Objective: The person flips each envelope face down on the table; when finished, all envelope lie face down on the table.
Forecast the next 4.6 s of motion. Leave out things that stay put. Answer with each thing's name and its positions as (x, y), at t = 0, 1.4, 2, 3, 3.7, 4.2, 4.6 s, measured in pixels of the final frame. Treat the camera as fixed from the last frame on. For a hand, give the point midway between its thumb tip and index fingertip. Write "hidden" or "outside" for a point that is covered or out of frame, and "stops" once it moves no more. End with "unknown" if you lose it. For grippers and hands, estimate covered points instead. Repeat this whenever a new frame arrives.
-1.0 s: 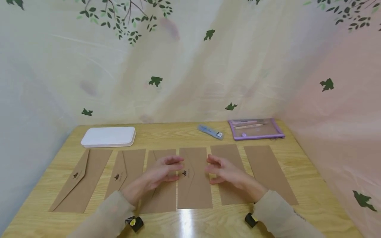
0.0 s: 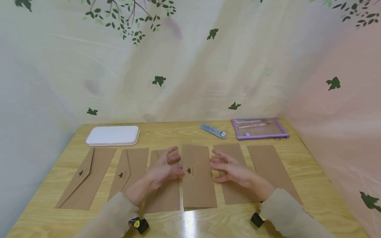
left hand: (181, 158) (186, 160) (188, 162) (189, 164) (189, 164) (193, 162) (194, 162)
right hand: (212, 158) (210, 160) (210, 162) (210, 162) (207, 161) (205, 163) (201, 161)

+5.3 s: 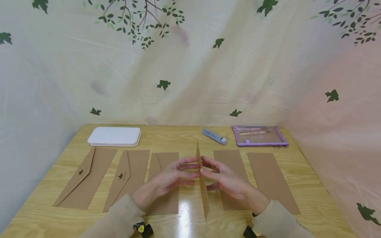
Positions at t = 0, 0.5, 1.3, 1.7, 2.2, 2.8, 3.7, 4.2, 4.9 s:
left hand: (197, 167) (198, 168) (196, 168) (194, 168) (191, 167) (189, 166) (190, 170) (187, 168) (164, 149)
right hand: (202, 164) (203, 163) (205, 162) (210, 162) (212, 166) (212, 173) (208, 169) (208, 168) (190, 158)

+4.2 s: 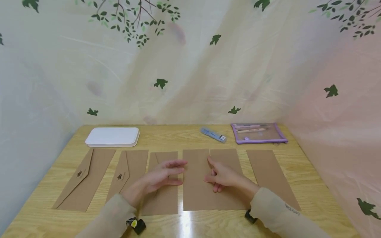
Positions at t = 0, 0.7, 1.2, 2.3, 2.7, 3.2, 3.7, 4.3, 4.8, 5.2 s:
left hand: (186, 167) (163, 149) (150, 157) (155, 160) (154, 159) (152, 161) (148, 160) (148, 160) (147, 159) (146, 156)
right hand: (207, 166) (189, 157) (174, 159) (176, 157) (176, 157) (176, 157) (176, 157) (175, 157) (171, 159) (175, 156)

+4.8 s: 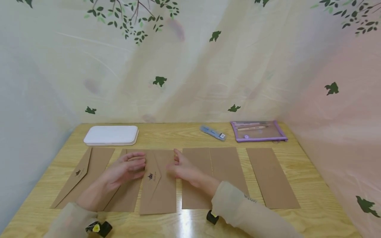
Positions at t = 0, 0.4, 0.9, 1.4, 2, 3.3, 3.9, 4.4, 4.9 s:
left hand: (146, 158) (145, 155) (142, 155) (141, 153) (145, 154) (157, 157) (160, 161) (161, 165) (158, 164)
right hand: (171, 158) (175, 155) (174, 158) (173, 157) (169, 160) (164, 161) stops

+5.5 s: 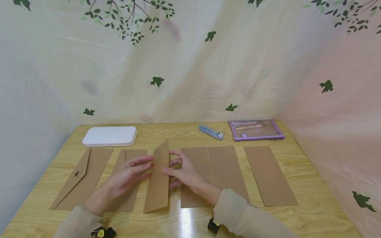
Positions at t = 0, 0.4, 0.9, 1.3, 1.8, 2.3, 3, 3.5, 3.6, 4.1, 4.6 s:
left hand: (152, 162) (151, 162) (149, 162) (147, 161) (145, 161) (127, 155) (117, 160) (113, 162) stops
right hand: (166, 161) (171, 163) (175, 168) (175, 169) (174, 168) (156, 163) (138, 167) (132, 167) stops

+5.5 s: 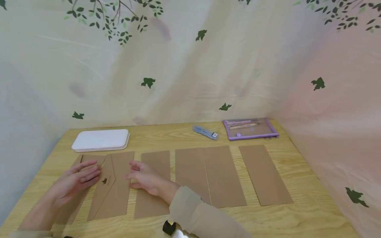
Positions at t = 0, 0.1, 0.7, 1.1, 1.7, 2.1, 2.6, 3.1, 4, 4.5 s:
right hand: (127, 169) (128, 169) (128, 168) (128, 167) (121, 165) (115, 168) (108, 172) (106, 176) (117, 171) (119, 169)

